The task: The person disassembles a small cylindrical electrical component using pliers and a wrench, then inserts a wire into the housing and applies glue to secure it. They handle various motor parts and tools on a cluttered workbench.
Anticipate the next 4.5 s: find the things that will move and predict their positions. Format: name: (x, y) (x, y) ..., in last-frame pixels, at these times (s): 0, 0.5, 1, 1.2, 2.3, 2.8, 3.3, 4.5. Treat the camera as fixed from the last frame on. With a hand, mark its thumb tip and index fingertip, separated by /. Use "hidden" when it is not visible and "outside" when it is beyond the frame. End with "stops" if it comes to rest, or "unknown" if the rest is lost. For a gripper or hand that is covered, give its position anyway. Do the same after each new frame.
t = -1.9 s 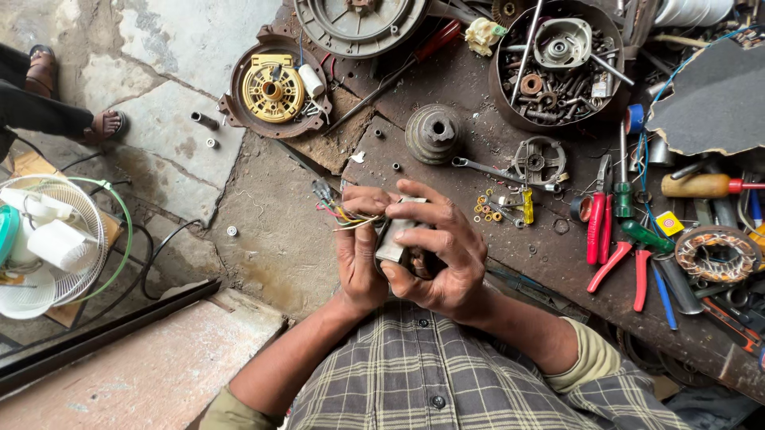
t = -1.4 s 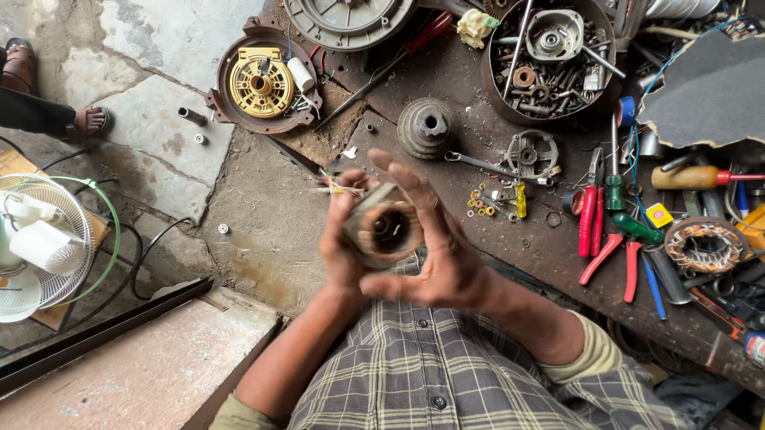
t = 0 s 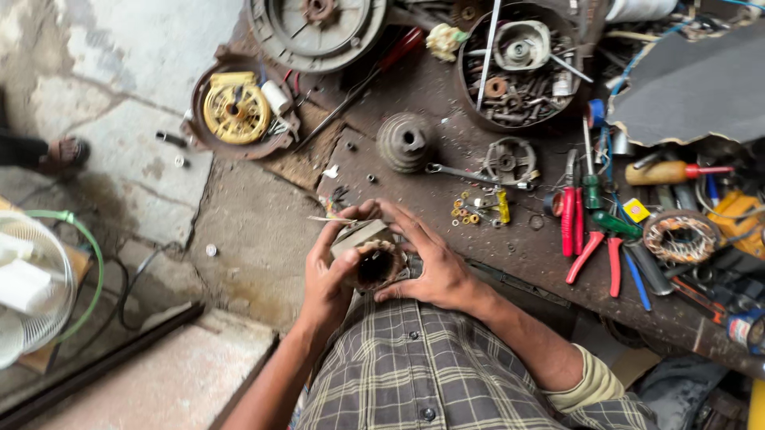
square motor stator with copper windings and wires: (372, 256) (380, 230) (394, 247) (397, 256) (497, 270) (471, 268) (493, 263) (380, 227)
amber squeeze bottle with red nozzle: (662, 173) (662, 173) (662, 173) (662, 173) (662, 173) (662, 173) (666, 170) (455, 260)
left hand: (350, 252)/(355, 208) (358, 234)/(372, 177) (366, 256)/(394, 198) (374, 274)/(399, 209) (473, 252)/(485, 237) (444, 253)/(455, 231) (473, 257)/(467, 227) (354, 226)/(350, 202)
right hand: (382, 298)/(387, 209) (422, 244)/(407, 229) (427, 265)/(433, 226) (433, 279)/(435, 241) (544, 284)/(504, 230) (612, 229)/(595, 221) (642, 170)/(697, 159) (442, 271)/(458, 235)

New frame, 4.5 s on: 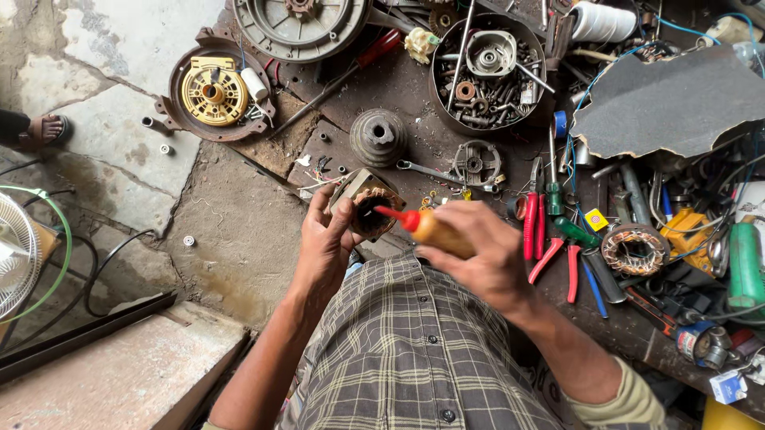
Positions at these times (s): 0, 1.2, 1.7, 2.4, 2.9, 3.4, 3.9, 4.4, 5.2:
square motor stator with copper windings and wires: (368, 205) (326, 184) (324, 181) (324, 183) (327, 196) (326, 208) stops
amber squeeze bottle with red nozzle: (438, 232) (345, 194) (346, 186) (341, 182) (346, 184) (340, 191) (340, 193) hidden hidden
left hand: (343, 200)/(341, 181) (307, 183)/(309, 167) (301, 176)/(304, 164) (298, 172)/(317, 171) (307, 177)/(325, 181) (313, 184)/(326, 188) (316, 186)/(320, 183) (309, 183)/(323, 187) (314, 186)/(323, 188)
right hand: (425, 246)/(442, 209) (345, 215)/(331, 191) (344, 208)/(331, 187) (344, 204)/(329, 188) (344, 207)/(331, 193) (347, 214)/(332, 197) (347, 218)/(336, 203) (344, 211)/(328, 199) (344, 212)/(328, 198)

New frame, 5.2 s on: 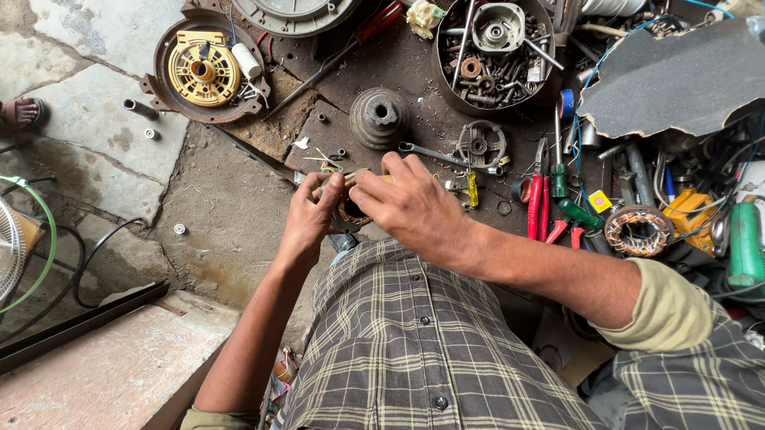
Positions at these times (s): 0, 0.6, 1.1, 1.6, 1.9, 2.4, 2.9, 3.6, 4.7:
square motor stator with copper windings and wires: (349, 201) (349, 203) (299, 193) (288, 211) (354, 203) (324, 116) (338, 99) (327, 102) (327, 102)
amber squeeze bottle with red nozzle: hidden hidden (541, 169) (593, 138) (595, 134) (586, 117) stops
thin steel shaft: (543, 54) (543, 54) (543, 54) (543, 54) (543, 54) (543, 54) (543, 54) (560, 49) (390, 222)
left hand: (337, 177)/(341, 179) (335, 178)/(340, 182) (270, 168)/(290, 168) (272, 179)/(297, 173) (358, 171)/(357, 168) (328, 77)/(333, 89) (346, 51)/(335, 69) (292, 167)/(297, 160) (337, 212)/(343, 207)
right hand: (375, 203)/(359, 188) (375, 204)/(353, 191) (541, 178)/(544, 149) (583, 144)/(612, 126) (582, 138)/(607, 124) (515, 152)/(518, 143) (532, 125)/(539, 115) (596, 61)/(593, 57) (422, 230)/(413, 226)

